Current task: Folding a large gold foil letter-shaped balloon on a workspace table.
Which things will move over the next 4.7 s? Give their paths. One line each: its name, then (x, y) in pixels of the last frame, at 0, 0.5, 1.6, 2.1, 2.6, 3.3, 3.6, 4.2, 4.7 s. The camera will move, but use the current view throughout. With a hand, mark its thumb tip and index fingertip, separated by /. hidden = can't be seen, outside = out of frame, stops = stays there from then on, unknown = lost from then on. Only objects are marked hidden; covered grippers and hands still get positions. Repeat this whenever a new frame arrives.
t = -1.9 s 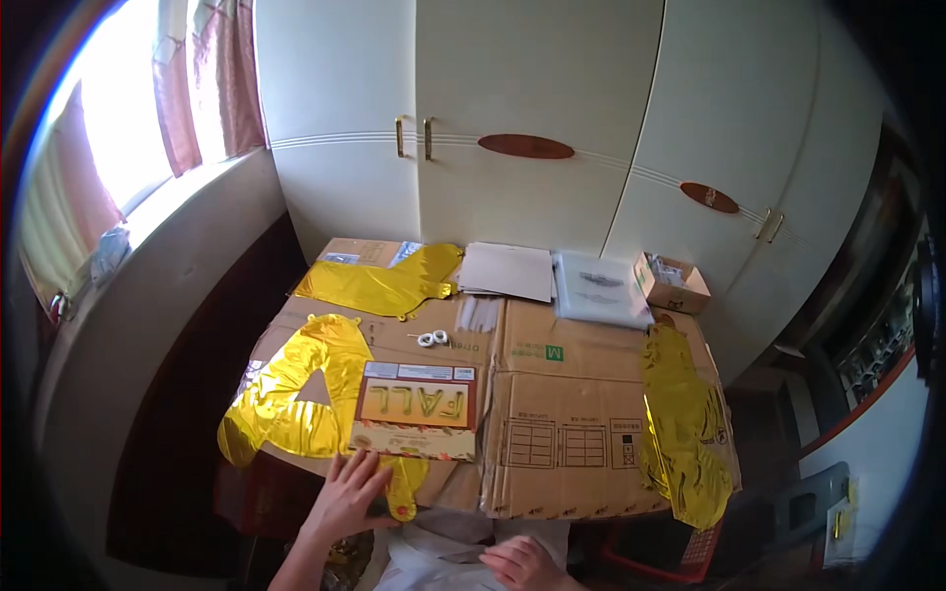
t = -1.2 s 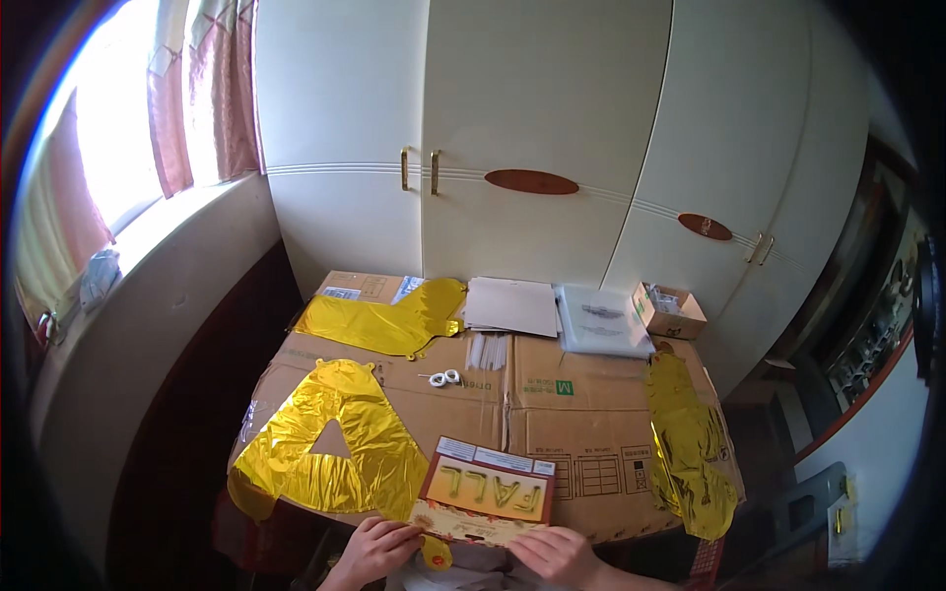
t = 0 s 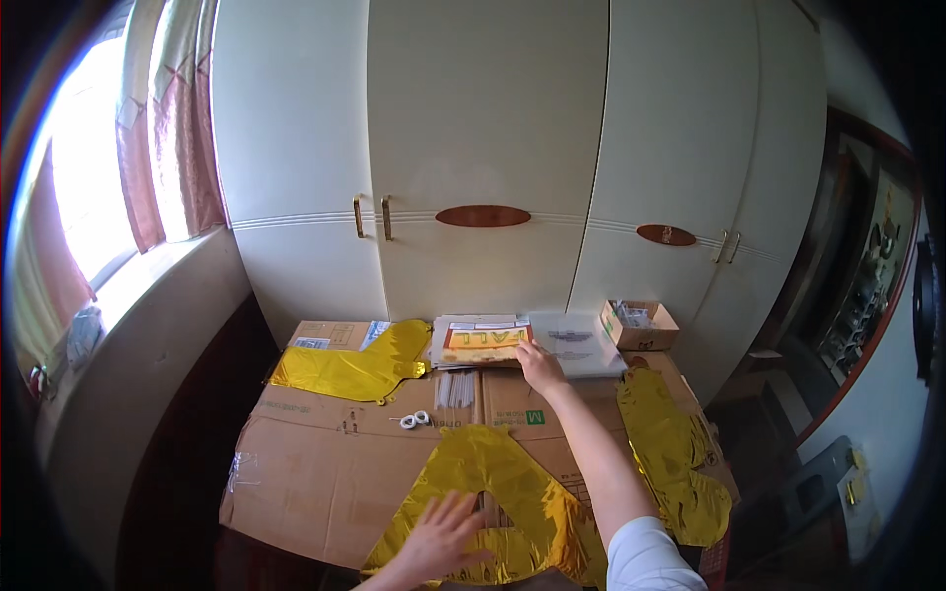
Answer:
gold foil letter A balloon: (485, 502) (516, 497) (512, 489) stops
gold foil letter F balloon: (670, 455) (670, 455) (676, 445) (669, 449) (547, 468) (528, 494) (528, 490) (525, 481) (525, 481)
left hand: (492, 555)/(484, 510) (493, 535)/(490, 492) (484, 507)/(485, 468) (482, 502)/(484, 471) (493, 447)/(484, 433) (480, 437)/(467, 396) (508, 485)/(511, 445) (505, 492)/(513, 459) (501, 471)/(506, 437)
right hand: (520, 354)/(518, 351) (520, 378)/(516, 365) (638, 473)/(656, 449) (685, 442)/(674, 444) (514, 505)/(512, 503) (525, 525)/(529, 491) (535, 514)/(535, 481) (579, 478)/(581, 452) (572, 466)/(579, 439)

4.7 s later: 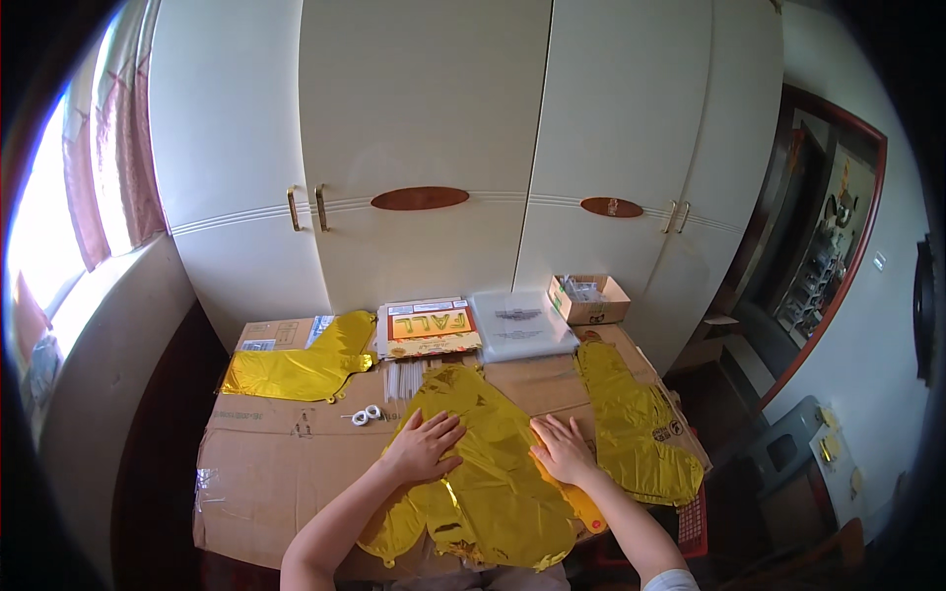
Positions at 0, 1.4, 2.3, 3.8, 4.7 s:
gold foil letter L balloon: (305, 368) (305, 368) (305, 368) (287, 367) (277, 371)
left hand: (460, 460)/(460, 425) (459, 467)/(461, 430) (459, 470)/(463, 432) (320, 390)/(319, 376) (313, 382)/(311, 377)
right hand: (532, 448)/(535, 419) (525, 452)/(530, 420) (529, 458)/(532, 426) (337, 398)/(338, 391) (336, 389)/(336, 384)

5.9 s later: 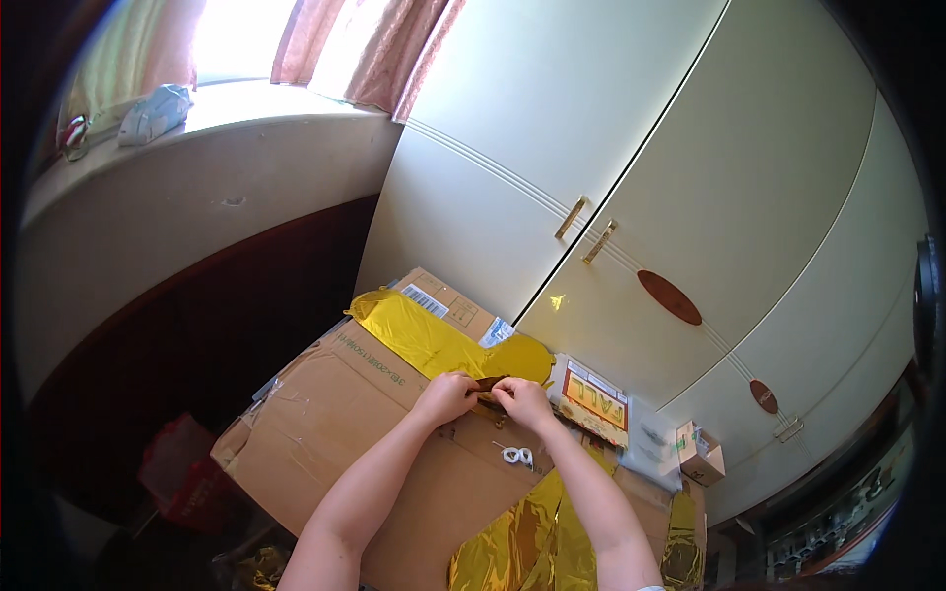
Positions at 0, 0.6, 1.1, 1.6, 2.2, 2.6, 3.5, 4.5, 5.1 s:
gold foil letter L balloon: (449, 349) (449, 349) (453, 348) (476, 336) (400, 234) (286, 150) (647, 581) (703, 549) (615, 581)
left hand: (476, 395)/(476, 387) (478, 392)/(474, 387) (474, 382)/(472, 379) (455, 358)/(452, 355) (360, 206)/(364, 204) (249, 90)/(259, 88) (591, 525)/(613, 499) (622, 454)/(626, 447) (529, 523)/(550, 521)
right hand: (494, 393)/(495, 389) (495, 387)/(499, 382) (486, 402)/(489, 399) (482, 403)/(492, 381) (470, 403)/(481, 382) (467, 402)/(498, 352) (644, 509)/(595, 402) (767, 527)/(767, 523) outside

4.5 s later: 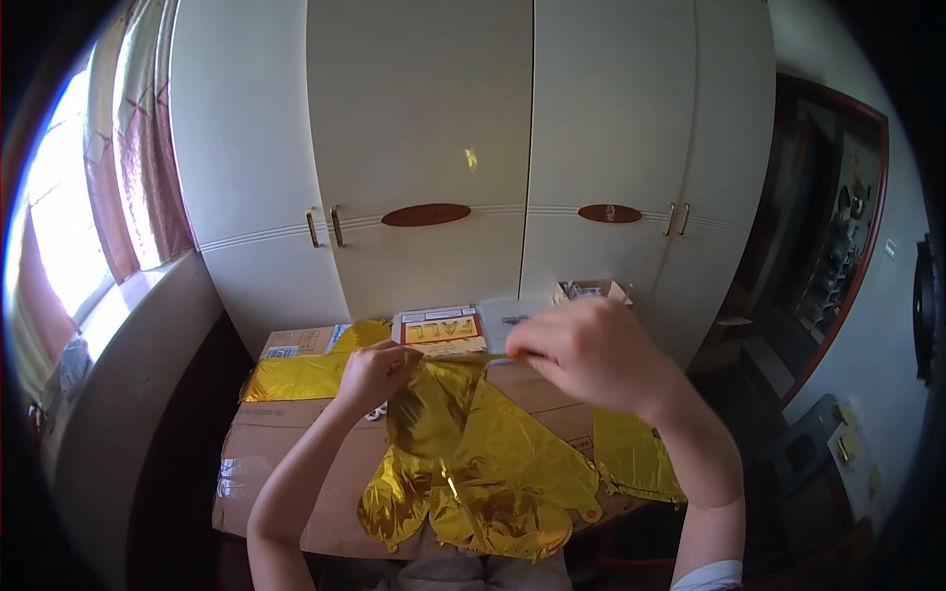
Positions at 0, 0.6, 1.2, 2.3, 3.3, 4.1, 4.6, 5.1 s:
gold foil letter L balloon: (438, 411) (494, 471) (491, 466) (491, 470) (481, 468) (470, 464) stops
left hand: (406, 365)/(411, 357) (431, 456)/(447, 445) (436, 458)/(445, 439) (487, 529)/(497, 487) (486, 533)/(496, 488) (458, 533)/(488, 490) (458, 532)/(490, 489) (447, 526)/(485, 486)
right hand: (527, 353)/(518, 351) (513, 554)/(496, 544) (502, 559)/(487, 549) (586, 528)/(607, 499) (512, 546)/(518, 530) (531, 531)/(527, 509) (519, 534)/(513, 516) (514, 525)/(513, 513)

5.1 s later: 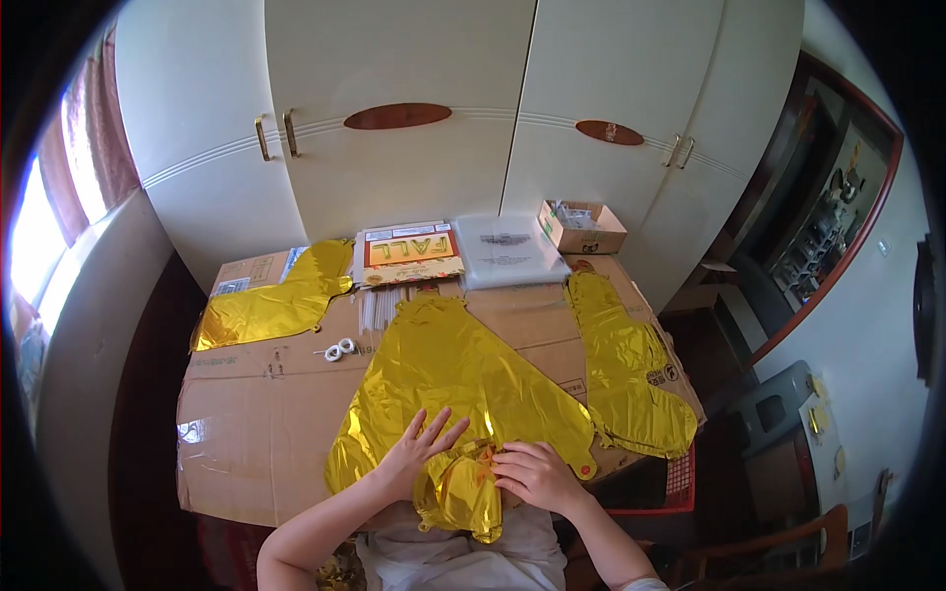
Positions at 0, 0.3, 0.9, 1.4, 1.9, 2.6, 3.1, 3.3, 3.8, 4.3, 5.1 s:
left hand: (423, 481)/(463, 436) (428, 485)/(467, 437) (421, 482)/(464, 436) (442, 470)/(451, 437) (473, 505)/(484, 488) (478, 498)/(493, 475) (481, 497)/(494, 473) (480, 497)/(495, 472) (480, 497)/(497, 471) (480, 498)/(499, 465) (482, 499)/(499, 447)
right hand: (498, 483)/(496, 469) (496, 483)/(494, 466) (494, 488)/(491, 448) (494, 489)/(491, 448) (497, 494)/(490, 449) (500, 502)/(492, 447) (515, 513)/(504, 508) (516, 515)/(504, 512) (516, 521)/(508, 519) (508, 523)/(503, 516) (504, 373)/(511, 349)

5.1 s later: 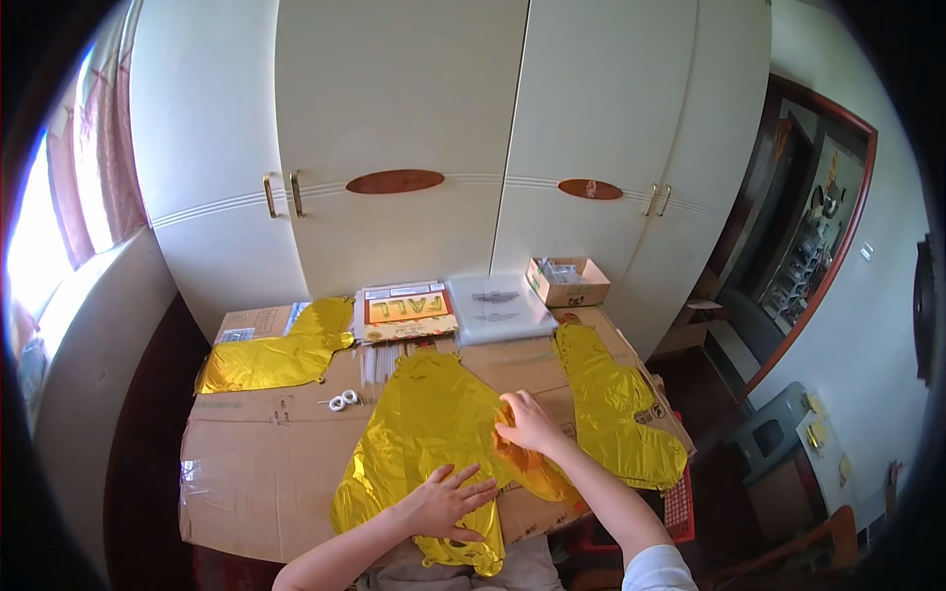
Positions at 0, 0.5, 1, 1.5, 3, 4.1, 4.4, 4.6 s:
left hand: (481, 537)/(495, 488) (483, 537)/(495, 489) (483, 536)/(495, 489) (484, 537)/(497, 490) (478, 503)/(480, 465) stops
right hand: (496, 421)/(502, 399) (492, 424)/(496, 425) (484, 447)/(477, 431) (479, 456)/(467, 426) (474, 456)/(459, 405) (470, 401)/(473, 365) (531, 433)/(536, 405) (562, 474)/(569, 442)

